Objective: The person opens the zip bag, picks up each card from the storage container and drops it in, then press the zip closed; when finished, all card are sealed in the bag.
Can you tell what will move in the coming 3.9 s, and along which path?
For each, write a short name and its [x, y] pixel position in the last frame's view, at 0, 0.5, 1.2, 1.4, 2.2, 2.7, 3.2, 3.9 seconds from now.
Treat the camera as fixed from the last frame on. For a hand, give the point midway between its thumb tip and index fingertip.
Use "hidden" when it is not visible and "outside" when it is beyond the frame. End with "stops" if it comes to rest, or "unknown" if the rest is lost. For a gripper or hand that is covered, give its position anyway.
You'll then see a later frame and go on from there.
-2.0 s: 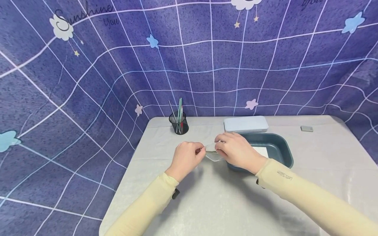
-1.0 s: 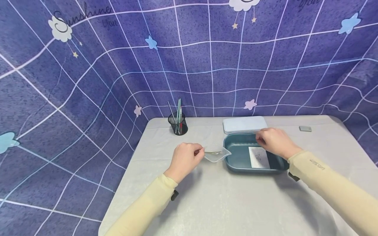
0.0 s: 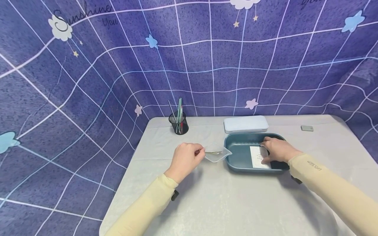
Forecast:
white paper card: [259, 157] [261, 156] [260, 151] [253, 146] [226, 148] [220, 150] [212, 150] [211, 149]
right hand: [258, 155] [259, 152] [260, 145] [255, 143] [230, 149] [224, 153] [216, 151] [215, 151]

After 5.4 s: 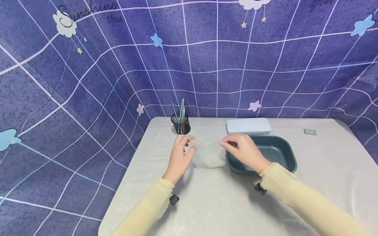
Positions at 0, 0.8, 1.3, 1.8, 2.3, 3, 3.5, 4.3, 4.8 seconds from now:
right hand: [216, 145] [220, 142] [217, 140] [197, 141] [196, 142] [203, 143] [210, 144] [226, 146] [225, 147]

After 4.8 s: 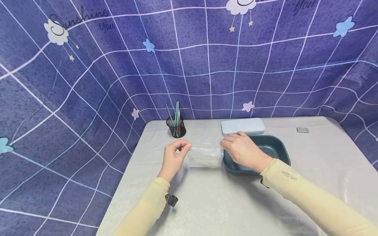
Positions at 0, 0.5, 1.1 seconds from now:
clear plastic zip bag: [206, 155] [201, 170] [200, 167]
left hand: [187, 146] [182, 154] [183, 146]
right hand: [219, 147] [218, 155] [211, 145]

